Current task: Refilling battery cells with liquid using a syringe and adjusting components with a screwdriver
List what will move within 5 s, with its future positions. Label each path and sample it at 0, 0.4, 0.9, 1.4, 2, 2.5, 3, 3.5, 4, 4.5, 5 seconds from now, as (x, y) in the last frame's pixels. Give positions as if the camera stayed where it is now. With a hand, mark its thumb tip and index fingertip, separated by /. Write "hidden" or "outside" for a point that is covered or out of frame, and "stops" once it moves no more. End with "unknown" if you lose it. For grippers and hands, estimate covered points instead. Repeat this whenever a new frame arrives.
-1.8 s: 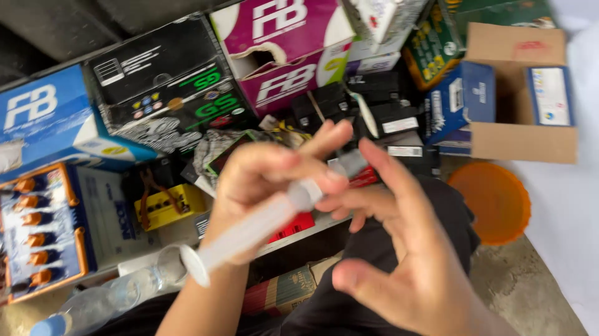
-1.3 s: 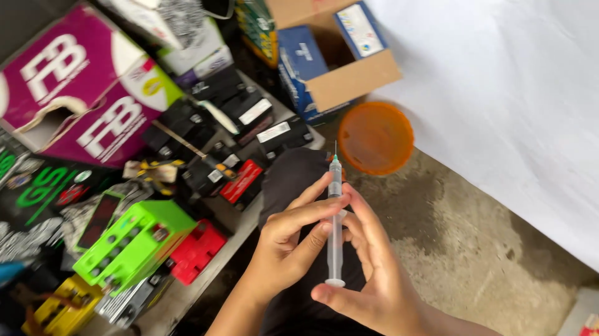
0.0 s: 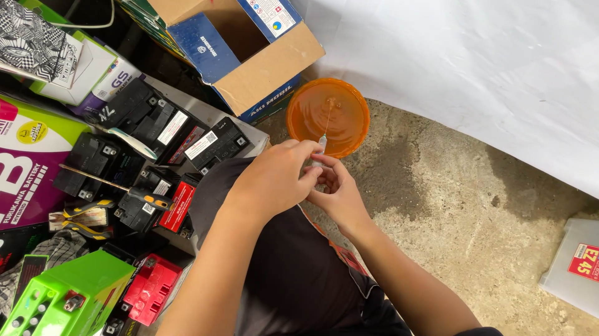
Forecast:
clear plastic syringe with needle: (317, 161) (317, 156) (317, 156) (314, 158) (312, 156) (312, 154) (314, 150) stops
left hand: (310, 170)/(317, 154) (316, 173)/(312, 156) (311, 169)/(309, 150) (297, 148)/(304, 137) (295, 151)/(304, 140) stops
right hand: (303, 189)/(310, 158) (302, 189)/(308, 158) (301, 182)/(310, 152) (300, 180)/(303, 154) (301, 178)/(304, 155) (301, 175)/(303, 154) (303, 169)/(304, 150) stops

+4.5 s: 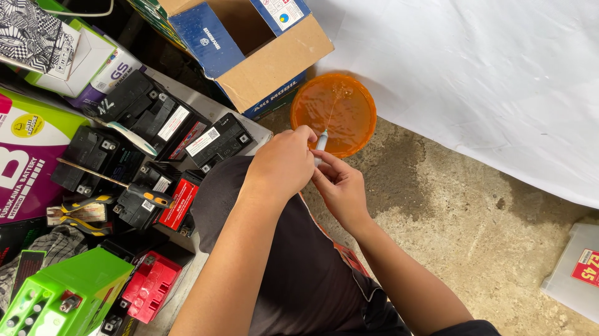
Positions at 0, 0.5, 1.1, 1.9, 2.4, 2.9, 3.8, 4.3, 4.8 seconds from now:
clear plastic syringe with needle: (320, 148) (320, 148) (300, 152) outside outside outside outside outside outside
left hand: (300, 153)/(312, 143) (300, 153)/(310, 143) (269, 171)/(274, 154) outside outside outside outside outside outside
right hand: (309, 168)/(308, 155) (309, 167)/(310, 155) (302, 169)/(307, 147) outside outside outside outside outside outside

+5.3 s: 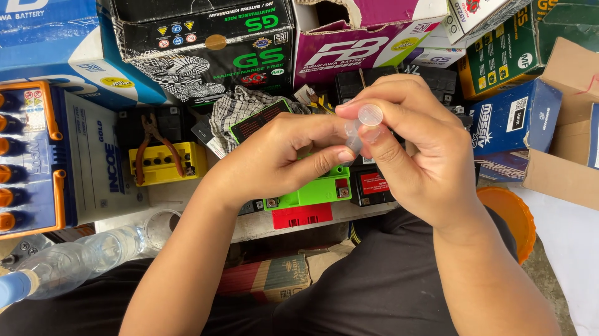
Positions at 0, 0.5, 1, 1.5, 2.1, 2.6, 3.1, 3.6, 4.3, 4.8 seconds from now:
clear plastic syringe with needle: (356, 135) (355, 134) (357, 133) (358, 133) (360, 134) (367, 135) (372, 135) (371, 135) (495, 209) (582, 275)
left hand: (352, 158)/(367, 151) (352, 158)/(371, 134) (351, 157)/(362, 152) (352, 158)/(368, 140) (354, 160)/(371, 137) (355, 159)/(374, 143) (357, 161)/(372, 148) (356, 159)/(377, 146) (448, 287)/(453, 212) (571, 324)/(591, 328)
right hand: (369, 126)/(343, 111) (368, 117)/(346, 107) (372, 115)/(348, 105) (373, 113)/(350, 105) (373, 114)/(355, 107) (385, 113)/(363, 108) (398, 113)/(372, 106) (392, 115)/(369, 105) (465, 216)/(504, 195) (542, 294)/(564, 282)

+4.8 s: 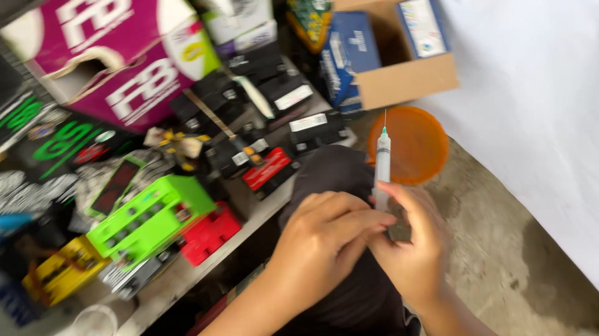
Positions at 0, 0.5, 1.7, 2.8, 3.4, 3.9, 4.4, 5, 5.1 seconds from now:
clear plastic syringe with needle: (383, 175) (428, 181) (434, 168) (147, 165) (139, 183) (138, 190) (128, 210) (96, 195) (90, 195)
left hand: (378, 225)/(391, 220) (434, 211)/(436, 202) (416, 209)/(430, 187) (29, 239)/(44, 219) (58, 225)/(73, 207) (78, 221)/(87, 203) (84, 220)/(88, 203) (112, 215)/(120, 194) (107, 215)/(112, 190)
right hand: (380, 204)/(382, 186) (409, 216)/(418, 186) (418, 196)/(431, 176) (147, 138)/(155, 126) (144, 168)/(146, 158) (142, 179)/(142, 166) (134, 208)/(125, 195) (72, 198)/(64, 174) (62, 198)/(56, 175)

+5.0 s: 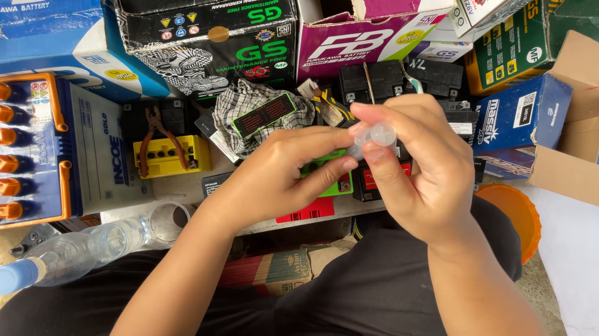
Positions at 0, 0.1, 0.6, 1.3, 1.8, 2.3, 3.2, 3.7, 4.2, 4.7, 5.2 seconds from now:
clear plastic syringe with needle: (363, 143) (361, 141) (357, 131) (355, 122) (356, 120) (357, 121) (362, 121) (364, 122) stops
left hand: (352, 166)/(361, 149) (351, 164)/(360, 142) (352, 153)/(365, 139) (355, 152)/(357, 148) (353, 149)/(358, 140) (355, 150)/(358, 139) stops
right hand: (370, 140)/(358, 110) (367, 135)/(355, 107) (363, 117)/(349, 86) (364, 106)/(341, 91) (361, 97)/(344, 82) (366, 95)/(346, 80) (373, 93)/(350, 76) (375, 94)/(355, 76) (379, 90)/(359, 74) stops

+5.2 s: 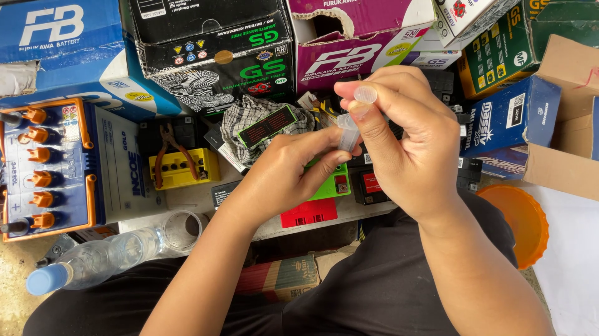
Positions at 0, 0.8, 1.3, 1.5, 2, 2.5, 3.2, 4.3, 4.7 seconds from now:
right hand: (357, 98)/(340, 86) (360, 94)/(343, 83) (359, 95)/(344, 83) (361, 94)/(345, 81) (361, 94)/(345, 81) (364, 92)/(347, 81) (365, 91)/(350, 80) (366, 87)/(350, 78) (368, 85)/(352, 76)

